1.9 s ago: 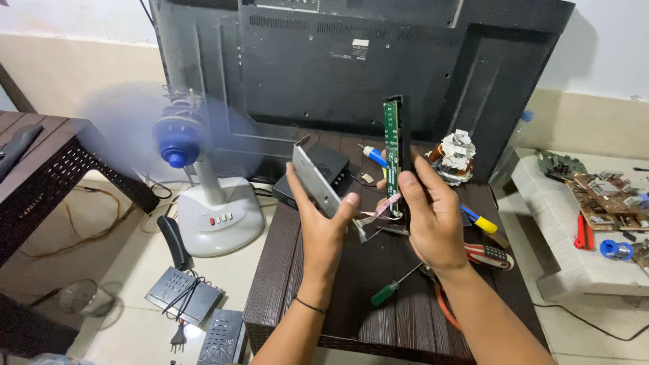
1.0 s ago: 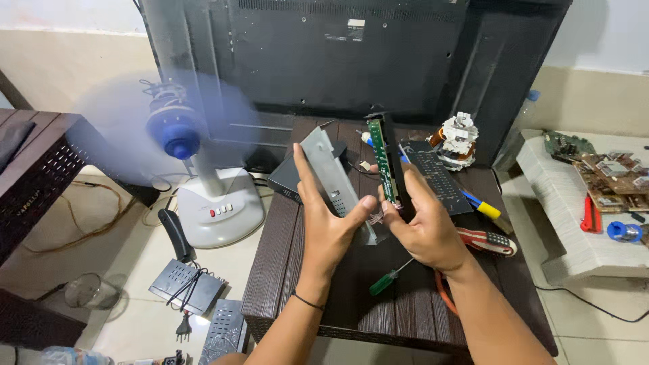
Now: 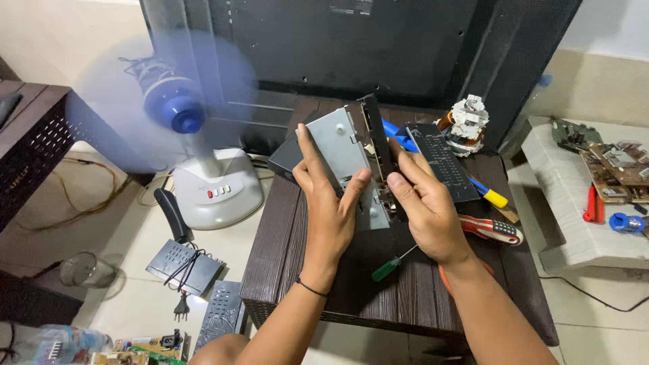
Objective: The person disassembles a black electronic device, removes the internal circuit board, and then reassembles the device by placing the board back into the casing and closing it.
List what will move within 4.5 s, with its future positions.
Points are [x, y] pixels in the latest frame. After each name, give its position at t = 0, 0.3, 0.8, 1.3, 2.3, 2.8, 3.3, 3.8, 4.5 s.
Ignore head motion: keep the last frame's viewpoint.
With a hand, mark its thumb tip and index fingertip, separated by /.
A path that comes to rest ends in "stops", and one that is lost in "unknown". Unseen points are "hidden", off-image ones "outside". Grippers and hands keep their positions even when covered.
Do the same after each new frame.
silver metal chassis with circuit board: [347, 164] [344, 164] [341, 167] [337, 167] [332, 169] [333, 169] [333, 168] [339, 172] [338, 172]
black front panel with green board: [380, 152] [377, 153] [371, 161] [369, 161] [363, 165] [366, 165] stops
left hand: [368, 170]/[294, 129] [369, 170]/[293, 128] [363, 168]/[289, 131] [356, 165]/[282, 134] [347, 160]/[274, 128] [347, 161]/[275, 127] [343, 156]/[271, 123] [340, 153]/[282, 120] [341, 155]/[276, 121]
right hand: [390, 175]/[383, 143] [383, 177]/[384, 146] [374, 183]/[378, 151] [372, 184]/[379, 147] [367, 186]/[370, 151] [369, 188]/[375, 152] [370, 187]/[379, 150] [379, 182]/[382, 143] [374, 191]/[377, 150]

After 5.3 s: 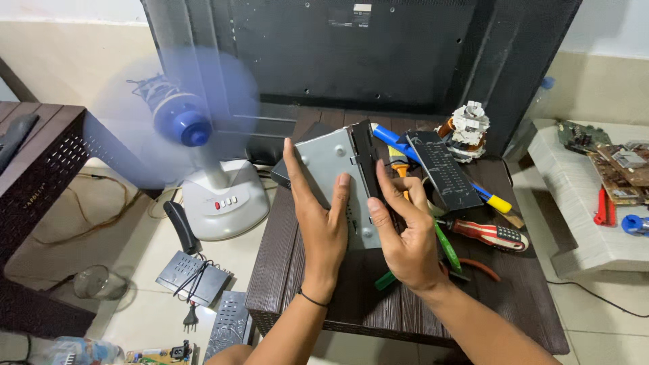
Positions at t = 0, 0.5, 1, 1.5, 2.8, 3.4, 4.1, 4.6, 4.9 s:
silver metal chassis with circuit board: [338, 182] [334, 183] [336, 187] [332, 187] [340, 176] [334, 170] [332, 166] [342, 153] [348, 155]
black front panel with green board: [370, 176] [365, 177] [363, 178] [362, 181] [333, 207] [323, 202] [318, 199] [315, 179] [321, 170]
left hand: [346, 172]/[280, 138] [345, 170]/[277, 137] [338, 164]/[284, 138] [340, 167]/[284, 137] [263, 164]/[324, 120] [261, 154]/[313, 111] [251, 158]/[334, 116] [267, 145]/[321, 111] [280, 144]/[326, 115]
right hand: [374, 201]/[379, 163] [369, 205]/[371, 165] [382, 193]/[368, 159] [380, 199]/[369, 166] [349, 235]/[377, 155] [361, 239]/[385, 147] [352, 225]/[393, 153] [355, 238]/[403, 147] [356, 225]/[408, 147]

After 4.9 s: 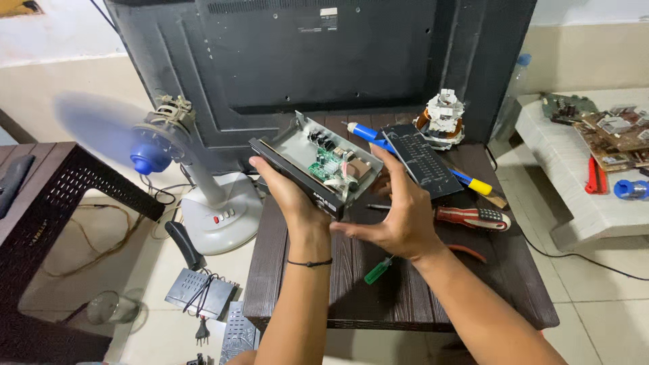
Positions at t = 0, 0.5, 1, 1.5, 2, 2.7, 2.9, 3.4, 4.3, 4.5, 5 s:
silver metal chassis with circuit board: [319, 162] [330, 161] [321, 163] [315, 156] [301, 168] [317, 170] [320, 173] [325, 177] stops
black front panel with green board: [296, 179] [306, 179] [299, 187] [302, 183] [278, 189] [297, 188] [299, 190] [303, 191] [306, 189] stops
black vented top cover: [422, 161] [422, 161] [422, 161] [422, 161] [422, 161] [422, 161] [422, 161] [422, 161] [422, 161] [416, 157] [358, 165]
left hand: [255, 159]/[297, 125] [271, 165]/[302, 134] [272, 145]/[294, 132] [257, 146]/[281, 124] [244, 151]/[276, 132] [274, 149]/[316, 142] [272, 148]/[312, 143] [278, 147]/[308, 142] [285, 141]/[318, 147] [287, 144]/[324, 153] [282, 155]/[311, 162]
right hand: [334, 229]/[375, 148] [334, 212]/[380, 150] [331, 221]/[374, 147] [334, 220]/[364, 160] [364, 179]/[361, 156] [339, 207]/[336, 197] [336, 211]/[338, 208] [336, 192]/[355, 149] [431, 184]/[450, 158] [408, 185]/[436, 148] [350, 225]/[367, 154]

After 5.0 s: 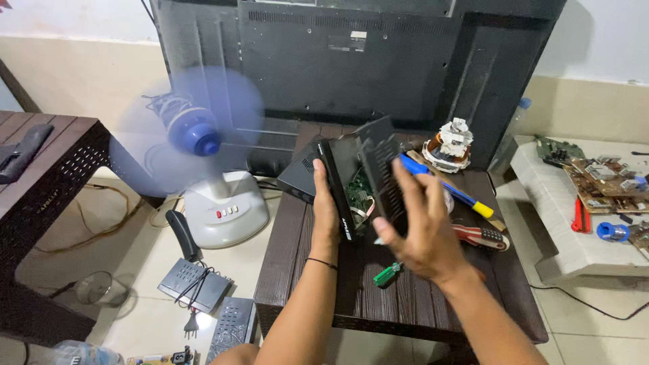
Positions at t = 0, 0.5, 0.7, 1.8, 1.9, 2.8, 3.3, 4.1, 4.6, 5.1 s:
silver metal chassis with circuit board: [353, 182] [357, 187] [362, 189] [361, 178] [362, 178] [395, 184] [405, 182] [420, 196] [419, 198] [404, 187]
black front panel with green board: [337, 190] [347, 193] [351, 195] [353, 204] [353, 204] [412, 215] [417, 212] [419, 230] [423, 234] [412, 223]
black vented top cover: [383, 172] [378, 181] [384, 185] [398, 187] [400, 187] [425, 174] hidden hidden hidden hidden
left hand: [320, 153]/[336, 166] [335, 153]/[345, 156] [336, 165]/[345, 164] [345, 196]/[354, 216] [344, 197]/[355, 214] [419, 226]/[363, 150] [420, 221]/[372, 148] [420, 241]/[400, 162] [415, 241]/[400, 166] [412, 235]/[374, 154]
right hand: [375, 224]/[396, 162] [366, 227]/[388, 175] [372, 229]/[395, 176] [383, 240]/[424, 177] [384, 241]/[425, 176] [400, 214]/[441, 176] [403, 225]/[422, 182] [420, 241]/[428, 154] [417, 236]/[429, 159] [399, 233]/[429, 170]

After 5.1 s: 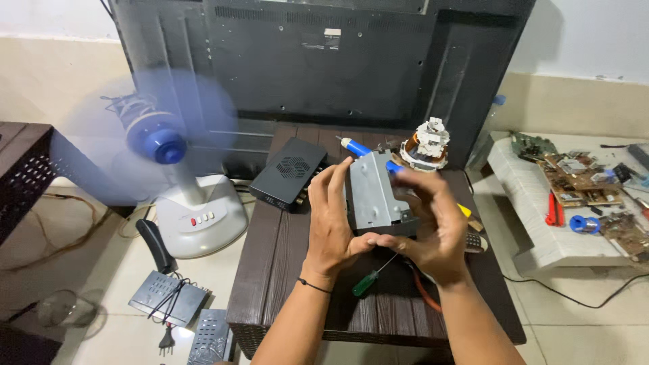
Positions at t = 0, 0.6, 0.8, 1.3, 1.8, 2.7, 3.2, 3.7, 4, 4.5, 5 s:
silver metal chassis with circuit board: [376, 194] [360, 212] [365, 211] [369, 213] [370, 214] [376, 221] [341, 200] [328, 188] [337, 180] stops
black front panel with green board: [385, 231] [381, 227] [387, 221] [397, 216] [402, 217] [413, 222] [373, 190] [351, 175] [357, 158] [363, 159] [362, 157]
left hand: [386, 244]/[345, 158] [374, 206]/[341, 156] [378, 200]/[344, 152] [379, 197]/[351, 153] [385, 208]/[352, 157] [387, 229]/[351, 176] [336, 190]/[298, 158] [291, 171]/[270, 157] [317, 169]/[282, 146] [311, 171]/[281, 143] [310, 169]/[280, 143]
right hand: [373, 242]/[403, 175] [382, 226]/[379, 190] [395, 212]/[385, 182] [404, 208]/[393, 191] [407, 219]/[393, 195] [408, 244]/[390, 216] [369, 228]/[365, 190] [364, 210]/[369, 179] [379, 199]/[380, 173] [374, 204]/[382, 172] [382, 195]/[380, 171]

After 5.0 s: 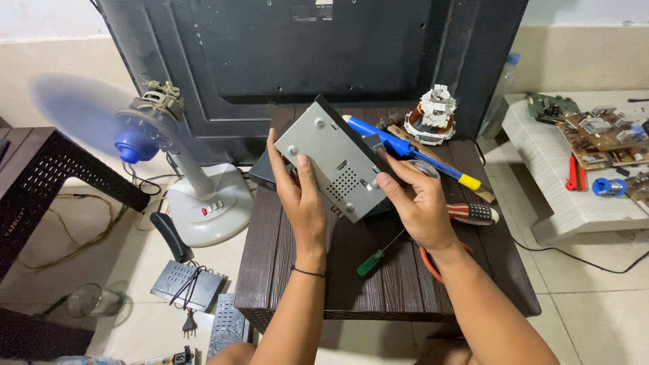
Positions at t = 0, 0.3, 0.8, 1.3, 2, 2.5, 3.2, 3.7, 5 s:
silver metal chassis with circuit board: [331, 161] [333, 161] [341, 163] [316, 176] [336, 161] [345, 162] [322, 171] [329, 162] [303, 169]
black front panel with green board: [354, 137] [357, 138] [346, 160] [311, 201] [331, 177] [345, 165] [317, 196] [315, 187] [287, 192]
left hand: [299, 154]/[265, 128] [301, 153]/[266, 127] [310, 164]/[279, 137] [240, 168]/[269, 134] [274, 166]/[310, 133] [277, 163]/[308, 128] [269, 166]/[300, 136] [275, 154]/[307, 137] [249, 162]/[273, 138]
right hand: [378, 175]/[375, 150] [376, 178]/[378, 150] [371, 186]/[381, 153] [338, 228]/[360, 158] [361, 205]/[367, 151] [375, 195]/[365, 159] [342, 224]/[364, 158] [335, 225]/[370, 152] [380, 203]/[403, 138]

